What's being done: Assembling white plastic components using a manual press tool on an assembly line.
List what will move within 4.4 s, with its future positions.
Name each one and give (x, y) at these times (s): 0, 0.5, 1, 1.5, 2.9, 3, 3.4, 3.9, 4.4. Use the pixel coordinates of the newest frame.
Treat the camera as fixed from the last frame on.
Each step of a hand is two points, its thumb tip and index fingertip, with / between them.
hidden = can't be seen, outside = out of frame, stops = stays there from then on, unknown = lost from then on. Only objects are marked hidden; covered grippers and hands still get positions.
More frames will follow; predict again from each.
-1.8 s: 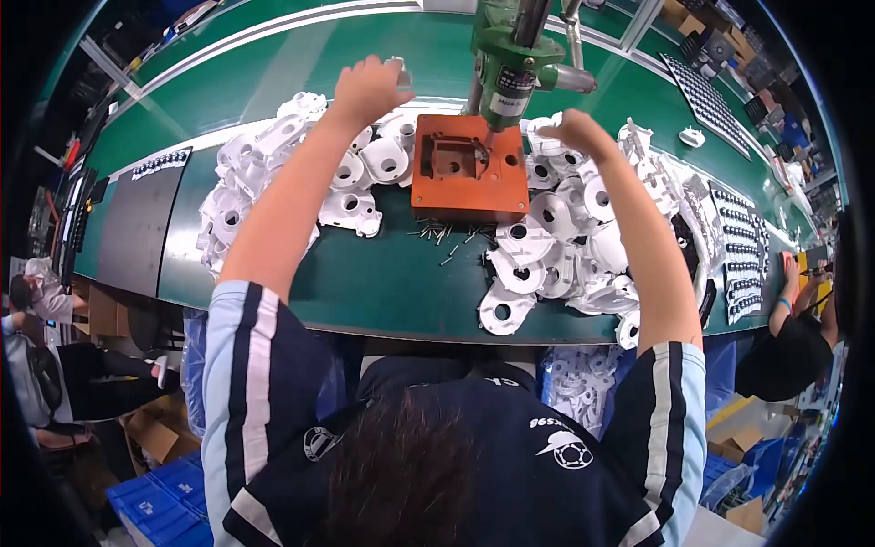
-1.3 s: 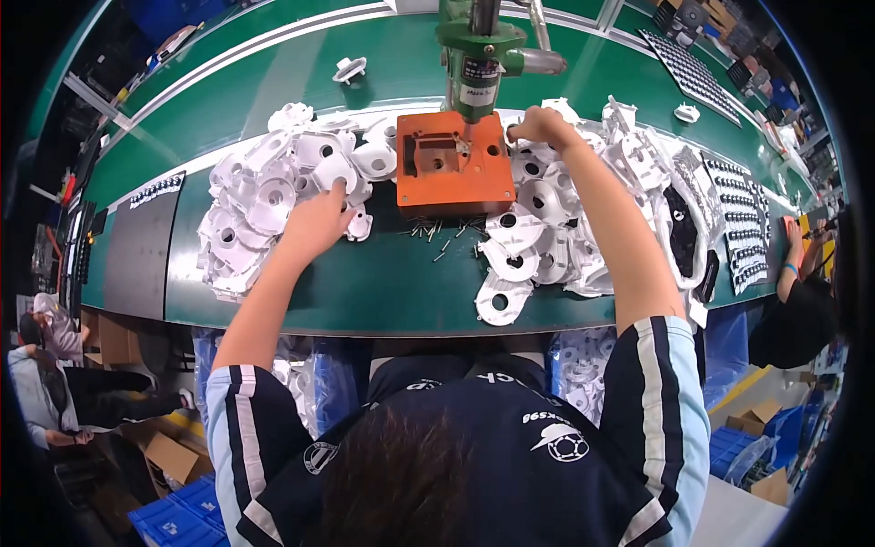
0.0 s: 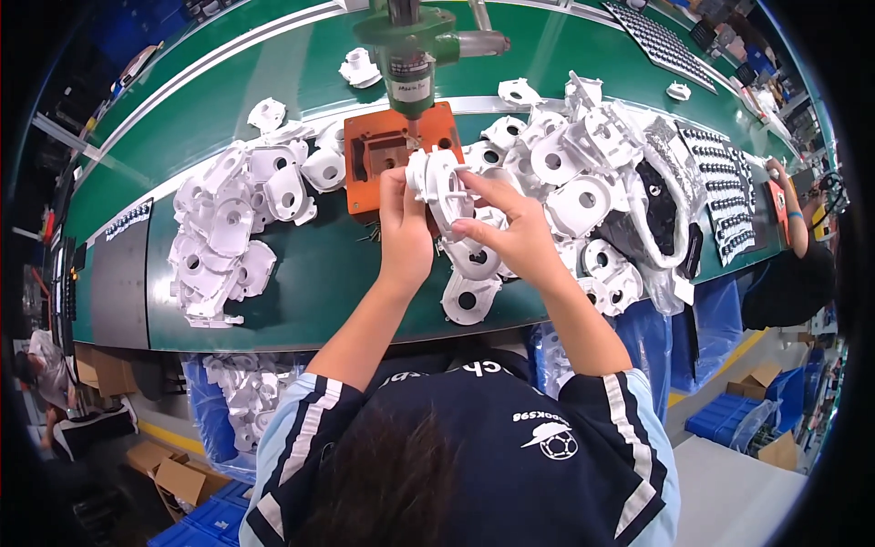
white plastic housing: (422, 181) (417, 216) (416, 164) (402, 151) (385, 155) (385, 155) (385, 155) (385, 155) (395, 145)
white plastic cover plate: (450, 193) (447, 217) (417, 174) hidden hidden hidden hidden hidden hidden
white plastic housing: (267, 115) (267, 115) (267, 115) (267, 115) (267, 115) (349, 71) (287, 81) (296, 240) (302, 245)
left hand: (408, 175)/(421, 172) (410, 209)/(408, 184) (401, 193)/(401, 178) (405, 174)/(402, 162) (375, 85)/(361, 57) (399, 99)/(388, 67) (328, 110)/(327, 97) (316, 263)/(319, 246) (432, 183)/(412, 138)
right hand: (459, 227)/(462, 173) (446, 252)/(458, 190) (645, 214)/(654, 199) (669, 225)/(668, 222) (440, 145)/(445, 151) (436, 143)/(439, 150) (422, 143)/(431, 148) (422, 134)/(436, 137) (431, 136)/(446, 134)

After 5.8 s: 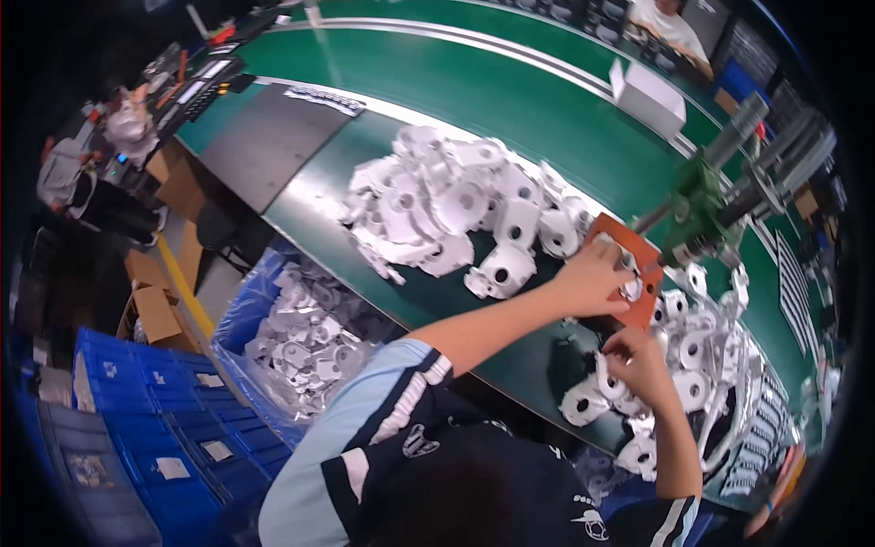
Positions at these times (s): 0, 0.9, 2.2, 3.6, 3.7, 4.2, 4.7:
white plastic housing: (618, 267) (622, 266) (623, 266) (632, 267) (635, 268) (638, 272) (643, 274)
press lever with red knob: (748, 225) (748, 225) (748, 225) (766, 305) (774, 307) (784, 316) (721, 335)
small metal pin: (606, 353) (639, 268) (636, 274) hidden hidden hidden hidden
left hand: (622, 307)/(628, 278) (617, 290)/(628, 256) (617, 295)/(627, 254) (608, 291)/(621, 248) (610, 286)/(623, 246) (608, 286)/(626, 253) (608, 285)/(626, 245)
right hand: (615, 356)/(612, 346) (638, 269)/(638, 268) (635, 288)/(637, 272) (762, 451)/(766, 430) (782, 443)/(779, 426) (809, 386)/(794, 406) (643, 433)/(665, 437)

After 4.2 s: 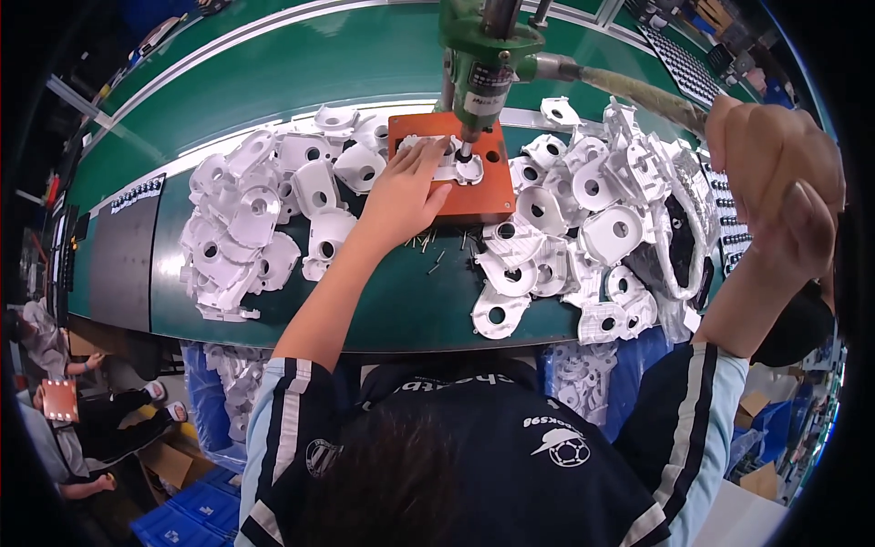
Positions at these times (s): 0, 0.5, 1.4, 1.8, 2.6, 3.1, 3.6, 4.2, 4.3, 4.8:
white plastic housing: (442, 159) (448, 157) (411, 161) (465, 276) (513, 250) (388, 54) (401, 25) stops
white plastic cover plate: hidden hidden (397, 174) (448, 282) (432, 258) (369, 66) hidden hidden hidden hidden
white plastic housing: (325, 243) (325, 243) (325, 243) (325, 243) (325, 243) (325, 243) (333, 237) (337, 252) (358, 251) (521, 292)
white plastic cover plate: hidden hidden hidden hidden hidden hidden (598, 112) (622, 112) (638, 101) (526, 284)
press lever with red knob: (654, 100) (595, 168) (553, 8) stops
small black gear: (463, 156) (463, 156) (400, 128) (448, 218) (414, 194) (505, 98) (560, 48) stops
left hand: (444, 184)/(441, 139) (444, 183)/(437, 131) (411, 146)/(406, 123) (449, 258)/(441, 204) (438, 232)/(399, 186) (352, 87)/(345, 69) (354, 271)/(338, 236) (303, 227)/(346, 219) (318, 219)/(366, 219) (502, 256)/(498, 264)
right hand: (789, 199)/(770, 227) (568, 326)/(600, 317) (629, 153)/(611, 127) (581, 278)/(566, 263) (576, 288)/(565, 273) (643, 252)/(635, 235) (609, 120)/(599, 112) (631, 105)/(633, 98) (648, 101)/(651, 91) (547, 238)/(526, 227)

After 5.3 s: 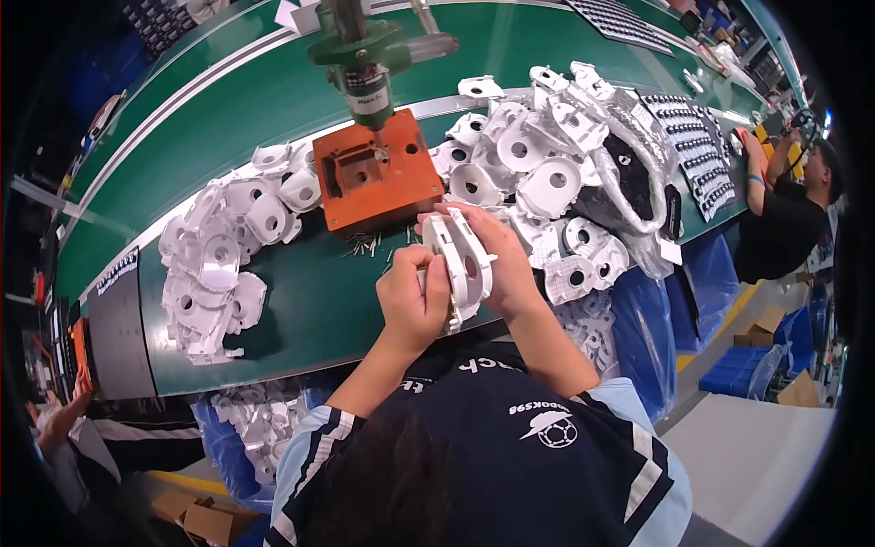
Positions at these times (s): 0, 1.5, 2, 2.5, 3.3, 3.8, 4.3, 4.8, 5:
white plastic housing: (444, 268) (495, 209) (350, 178) (293, 241) (283, 239) (281, 247) (313, 219) (437, 204) (444, 221)
white plastic cover plate: (469, 263) (488, 226) (344, 192) (290, 255) (281, 252) (279, 256) (310, 235) (455, 235) (463, 242)
white plastic cover plate: (591, 79) (591, 79) (591, 79) (613, 80) (584, 68) (568, 78) (562, 91) hidden hidden
white plastic cover plate: (550, 79) (550, 79) (550, 79) (550, 79) (591, 80) (576, 87) (566, 99) hidden hidden
left hand: (439, 259)/(433, 261) (477, 253)/(453, 206) (339, 208)/(331, 176) (256, 267)/(275, 241) (260, 265)/(270, 234) (257, 276)/(259, 246) (297, 262)/(286, 229) (458, 253)/(424, 206) (462, 266)/(432, 220)
right hand: (474, 212)/(437, 206) (528, 197)/(500, 170) (628, 76)/(633, 62) (598, 83)/(620, 74) (579, 76)/(590, 63) (571, 87)/(576, 66) (584, 100)/(567, 65) (488, 275)/(489, 185) (467, 273)/(481, 205)

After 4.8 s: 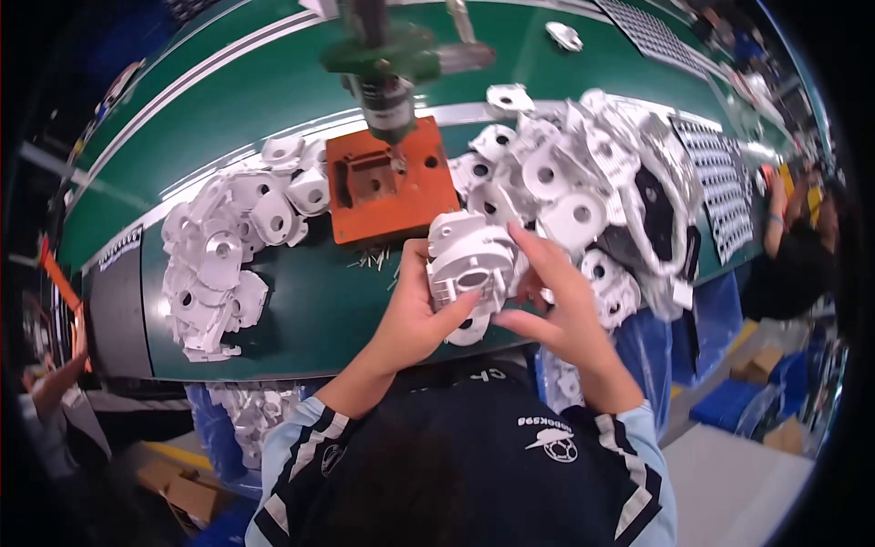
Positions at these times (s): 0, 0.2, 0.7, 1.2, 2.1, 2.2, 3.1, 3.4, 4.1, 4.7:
white plastic housing: (461, 252) (465, 263) (437, 285) (441, 282) (386, 172) (383, 172) (378, 176) stops
white plastic cover plate: (473, 269) (480, 276) (468, 293) (466, 279) (398, 174) (395, 174) hidden hidden hidden hidden
small black gear: hidden hidden hidden hidden (654, 226) (656, 221) (437, 162) (411, 159) (405, 166) (405, 166)
small metal pin: hidden hidden hidden hidden hidden hidden hidden hidden (383, 258) (418, 146)
left hand: (474, 289)/(444, 233) (476, 304)/(451, 248) (448, 319)/(422, 258) (467, 321)/(424, 268) (387, 188)/(384, 184) (384, 189)/(381, 183) (413, 225)/(387, 182) (413, 225)/(386, 182) (398, 205)/(386, 177) (395, 200)/(385, 181)
right hand: (501, 314)/(516, 221) (479, 306)/(504, 237) (490, 287)/(490, 245) (484, 275)/(484, 243) (653, 231)/(655, 220) (656, 230)/(659, 214) (450, 153)/(448, 143) (405, 159)/(413, 136) (398, 289)/(396, 283) (424, 150)/(433, 116)

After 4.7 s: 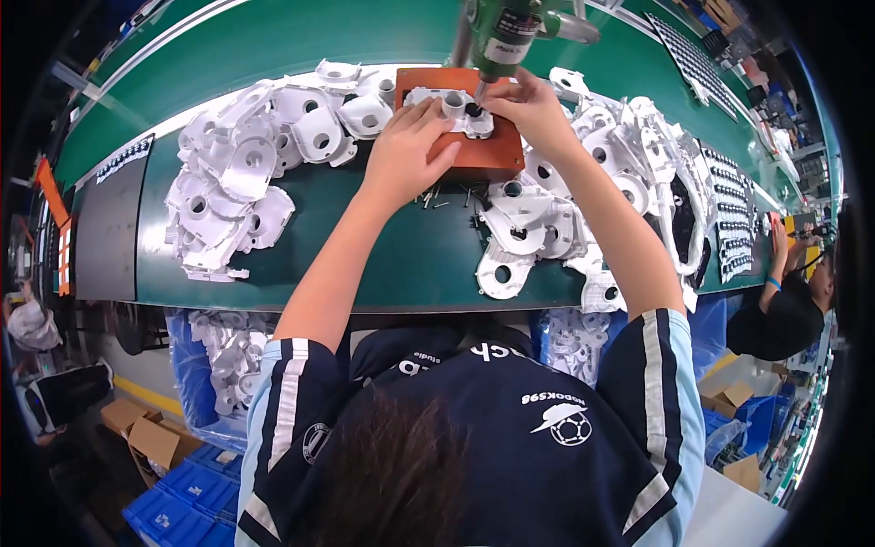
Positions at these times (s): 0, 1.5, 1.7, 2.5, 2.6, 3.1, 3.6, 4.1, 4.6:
white plastic housing: (450, 112) (454, 108) (445, 108) (360, 21) (378, 28) (435, 12) (435, 12) hidden hidden
white plastic housing: (365, 118) (365, 118) (365, 118) (365, 118) (365, 118) (359, 127) (364, 145) (472, 212) (496, 228)
white plastic cover plate: (569, 83) (569, 83) (569, 83) (569, 83) (569, 83) (566, 79) (592, 133) (508, 220) (529, 235)
press lever with red knob: hidden outside (635, 106) outside stops
left hand: (452, 143)/(445, 123) (470, 176)/(446, 110) (451, 178)/(420, 109) (377, 30)/(363, 18) (379, 35)/(365, 18) (345, 146)/(351, 129) (325, 110)/(370, 111) (455, 162)/(472, 165) (479, 184)/(484, 190)
right hand: (488, 102)/(498, 75) outside (627, 264)/(634, 245) (543, 83)/(545, 63) (546, 104)/(547, 84) (565, 85)/(562, 83) (602, 123)/(591, 99) (501, 182)/(471, 163) (519, 190)/(503, 174)

